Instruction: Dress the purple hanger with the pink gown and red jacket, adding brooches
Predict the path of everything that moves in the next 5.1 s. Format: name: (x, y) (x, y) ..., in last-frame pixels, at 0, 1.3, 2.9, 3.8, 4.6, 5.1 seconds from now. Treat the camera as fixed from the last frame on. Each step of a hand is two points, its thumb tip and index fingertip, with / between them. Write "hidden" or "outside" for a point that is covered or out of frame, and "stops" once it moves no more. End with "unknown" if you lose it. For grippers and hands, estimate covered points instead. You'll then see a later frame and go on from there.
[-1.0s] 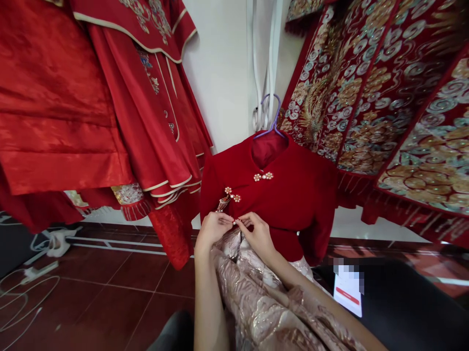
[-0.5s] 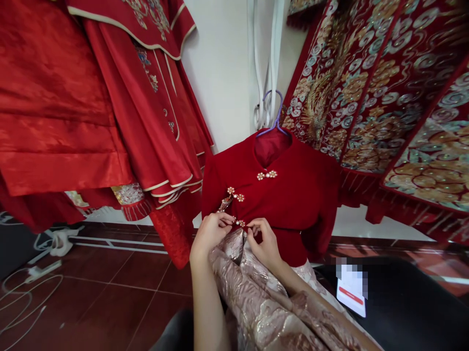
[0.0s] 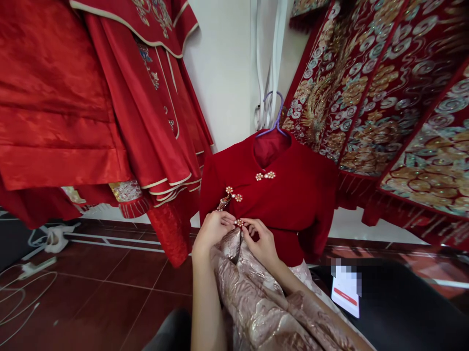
red velvet jacket with flower clasps: (270, 195) (270, 196) (272, 195) (292, 195) (337, 156) (292, 166)
left hand: (234, 227)/(237, 221) (236, 198)/(239, 205) (236, 186)/(248, 187) (275, 177)/(273, 178) (224, 164)/(224, 145) (207, 163)/(207, 159)
right hand: (245, 228)/(241, 220) (249, 233)/(251, 228) (249, 232)/(248, 226) (294, 199)/(299, 202) (323, 163)/(324, 153) unknown

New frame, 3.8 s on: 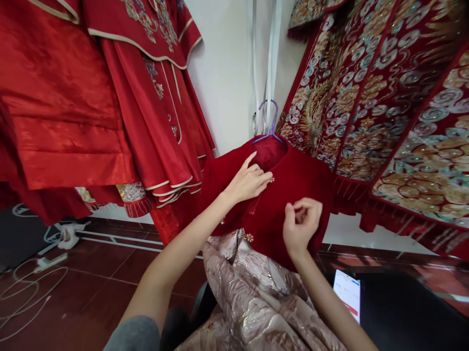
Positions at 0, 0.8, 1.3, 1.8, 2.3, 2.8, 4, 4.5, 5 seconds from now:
red velvet jacket with flower clasps: (270, 200) (309, 165) (283, 172) (219, 223) stops
pink brocade gown: (256, 297) (256, 297) (256, 297) (265, 265) (266, 266) (264, 272) (265, 266) (266, 268) (262, 270)
purple hanger: (270, 135) (270, 135) (270, 135) (270, 152) (272, 152) stops
left hand: (269, 182)/(268, 182) (221, 168)/(222, 151) (207, 167)/(206, 164) (201, 158)/(207, 157) (221, 156)/(220, 165) (224, 187)/(228, 193) unknown
right hand: (286, 203)/(291, 206) (320, 168)/(321, 159) unknown

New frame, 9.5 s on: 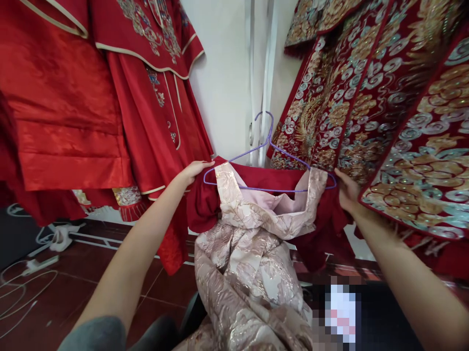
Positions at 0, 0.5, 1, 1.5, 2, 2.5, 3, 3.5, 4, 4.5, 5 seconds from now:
red velvet jacket with flower clasps: (275, 181) (274, 178) (281, 204) (270, 209) (268, 212) (268, 214) (268, 212) (266, 214) (268, 214) (267, 212) (267, 205)
left hand: (217, 164)/(216, 167) (208, 174)/(203, 168) (247, 191)/(244, 192) (252, 196)/(247, 195) (250, 200)/(252, 196) (257, 197)/(255, 196) (258, 198)/(255, 197) (256, 196)/(253, 201) (261, 198)/(258, 198) (257, 196)/(255, 201) (248, 194)/(258, 191)

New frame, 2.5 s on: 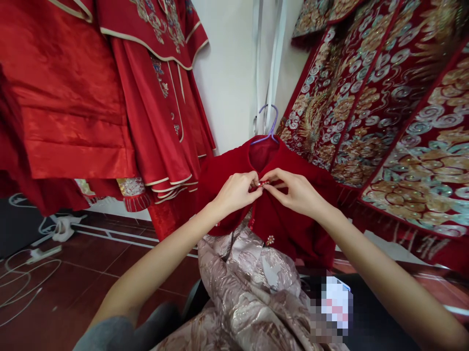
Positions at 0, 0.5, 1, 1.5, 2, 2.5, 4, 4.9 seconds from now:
red velvet jacket with flower clasps: (271, 205) (271, 203) (269, 205) (271, 205) (270, 204) (270, 196) (264, 197) (263, 196)
left hand: (260, 189)/(259, 188) (262, 189)/(259, 189) (259, 188)/(257, 193) (264, 190)/(261, 190) (261, 188)/(258, 192) (252, 185)/(261, 184) (234, 207)/(226, 200) (230, 204)/(229, 200)
right hand: (267, 187)/(261, 183) (265, 189)/(263, 181) (264, 190)/(266, 179) (266, 189)/(264, 179) (265, 190)/(265, 178) (256, 218)/(275, 186) (239, 206)/(238, 198) (235, 199)/(231, 193)

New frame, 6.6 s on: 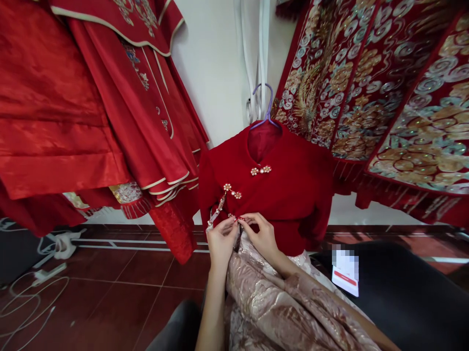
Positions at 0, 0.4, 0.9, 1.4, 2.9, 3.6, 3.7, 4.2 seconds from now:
left hand: (238, 224)/(236, 218) (235, 225)/(237, 220) (225, 222)/(226, 219) (237, 224)/(235, 222) (234, 194)/(236, 189) (239, 192)/(242, 189) (246, 187)/(250, 185) (266, 174)/(266, 174)
right hand: (243, 222)/(242, 220) (244, 223)/(241, 219) (251, 228)/(249, 225) (250, 227)/(243, 219) (254, 230)/(258, 226) (253, 230)/(259, 231) stops

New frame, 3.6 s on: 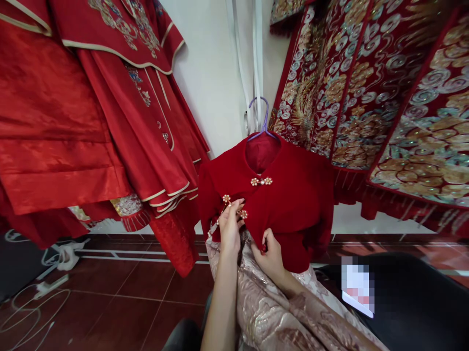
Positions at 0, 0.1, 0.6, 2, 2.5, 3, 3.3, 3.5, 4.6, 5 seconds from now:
red velvet jacket with flower clasps: (267, 198) (267, 198) (271, 199) (273, 159) (328, 233) (221, 229) stops
pink brocade gown: (267, 306) (267, 306) (267, 306) (267, 306) (267, 306) (285, 272) (284, 271) (280, 273) (284, 281) (285, 284)
left hand: (238, 203)/(242, 199) (245, 198)/(250, 196) (265, 184)/(265, 184) (204, 171)/(206, 160) (224, 204)/(224, 203) (222, 162)/(221, 153) (212, 161)/(217, 163) (208, 180)/(211, 185) (231, 168)/(234, 171) (230, 167)/(234, 171)
right hand: (254, 242)/(261, 243) (255, 241)/(261, 245) (254, 241)/(260, 244) (329, 158)/(325, 150) (316, 194)/(320, 192) (339, 164)/(329, 158) (337, 158)/(334, 154) (351, 165)/(352, 163) (358, 188)/(358, 185) (358, 182)/(358, 182)

